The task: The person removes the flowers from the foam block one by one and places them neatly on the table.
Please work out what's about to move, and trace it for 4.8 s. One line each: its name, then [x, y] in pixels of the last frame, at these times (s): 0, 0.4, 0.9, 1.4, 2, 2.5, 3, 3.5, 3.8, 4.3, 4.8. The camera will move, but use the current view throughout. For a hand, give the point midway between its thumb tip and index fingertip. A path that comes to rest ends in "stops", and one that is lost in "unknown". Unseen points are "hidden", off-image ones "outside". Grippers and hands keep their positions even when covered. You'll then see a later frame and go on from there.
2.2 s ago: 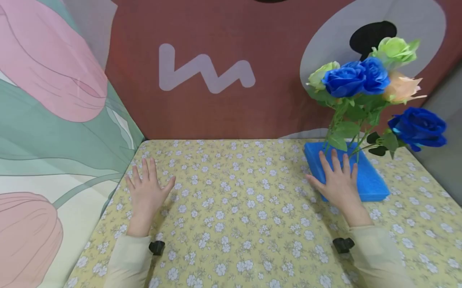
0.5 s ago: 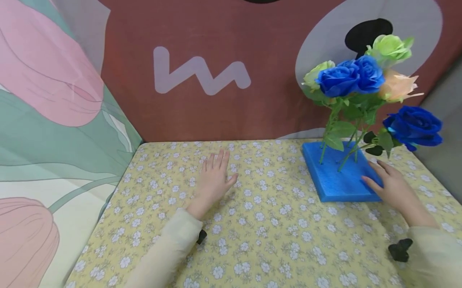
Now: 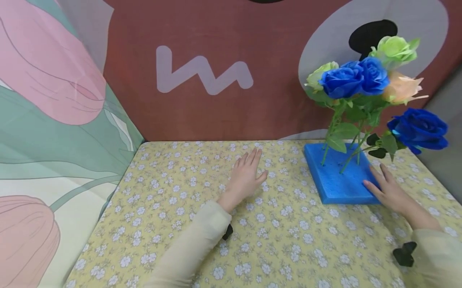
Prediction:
blue foam block: [344, 174] [342, 174] [337, 174] [329, 173] [322, 172] stops
bright blue rose with thick green stem: [341, 82] [341, 82] [341, 82] [341, 82] [341, 82] [341, 82] [341, 82] [300, 78] [293, 94] [270, 90] [276, 83]
left hand: [266, 160] [277, 161] [285, 163] [291, 164] [298, 153] [300, 150] [307, 148] [309, 148] [307, 149] [305, 148] [304, 147]
right hand: [370, 172] [366, 175] [357, 182] [346, 183] [336, 184] [333, 184] [333, 185] [333, 185] [332, 185] [330, 186] [328, 186]

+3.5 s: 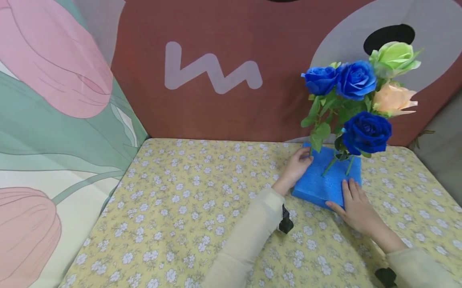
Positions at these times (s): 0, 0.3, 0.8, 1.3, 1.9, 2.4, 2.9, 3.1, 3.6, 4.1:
bright blue rose with thick green stem: [320, 81] [312, 97] [289, 93] [295, 86] [279, 84] [281, 80] [277, 75] [272, 75] [268, 71] [229, 56]
left hand: [315, 152] [313, 153] [312, 152] [310, 150] [306, 147] [307, 146] [304, 143] [303, 143] [301, 137] [285, 123]

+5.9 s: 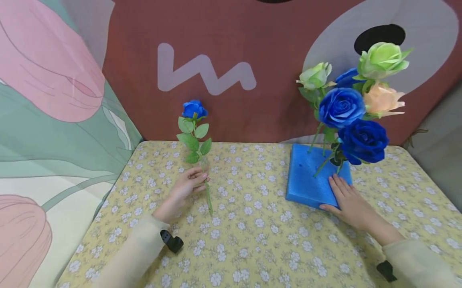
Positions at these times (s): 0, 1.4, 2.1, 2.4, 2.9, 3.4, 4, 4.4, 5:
bright blue rose with thick green stem: [193, 110] [158, 134] [152, 141] stops
left hand: [207, 172] [145, 186] [139, 192] [136, 190] [158, 170] [235, 165] [286, 169] [305, 168] [324, 162]

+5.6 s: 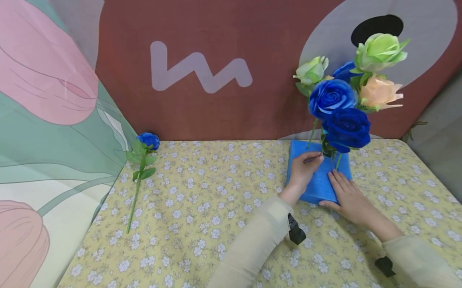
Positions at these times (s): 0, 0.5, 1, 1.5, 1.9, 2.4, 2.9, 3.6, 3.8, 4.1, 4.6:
dark blue rose with thin stem: [346, 130] [291, 118] [269, 119] [224, 117] [218, 113] [214, 107] [210, 108] [203, 110] [202, 110] [191, 115] [170, 125]
left hand: [326, 155] [314, 151] [307, 148] [290, 139] [278, 140] [260, 145] [245, 155] [216, 166] [208, 167] [193, 170] [171, 176]

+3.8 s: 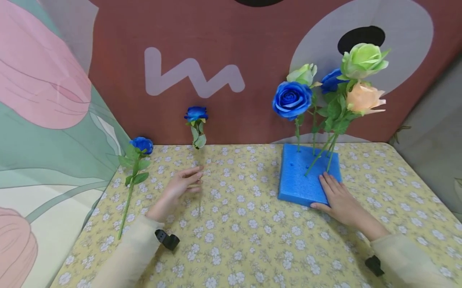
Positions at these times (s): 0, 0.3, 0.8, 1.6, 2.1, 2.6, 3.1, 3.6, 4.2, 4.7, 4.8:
dark blue rose with thin stem: [196, 114] [185, 119] [164, 129] [157, 138] [155, 140] [156, 141] [166, 144] stops
left hand: [202, 170] [186, 174] [164, 180] [154, 184] [149, 187] [149, 188] [148, 187] [150, 181] [185, 166] [226, 162] [235, 162]

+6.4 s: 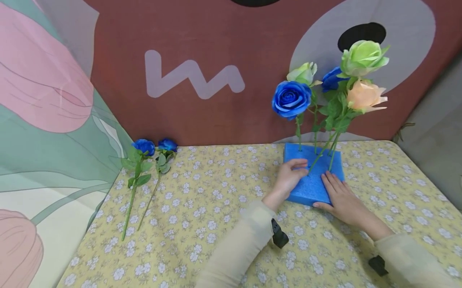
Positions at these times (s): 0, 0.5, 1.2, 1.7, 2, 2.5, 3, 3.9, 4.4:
peach rose: [365, 96] [365, 96] [369, 107] [317, 105] [311, 107] [284, 106] [239, 112] [209, 118] [202, 116]
left hand: [310, 165] [313, 165] [318, 166] [312, 165] [311, 166] [305, 163] [296, 158] [268, 160] [252, 164]

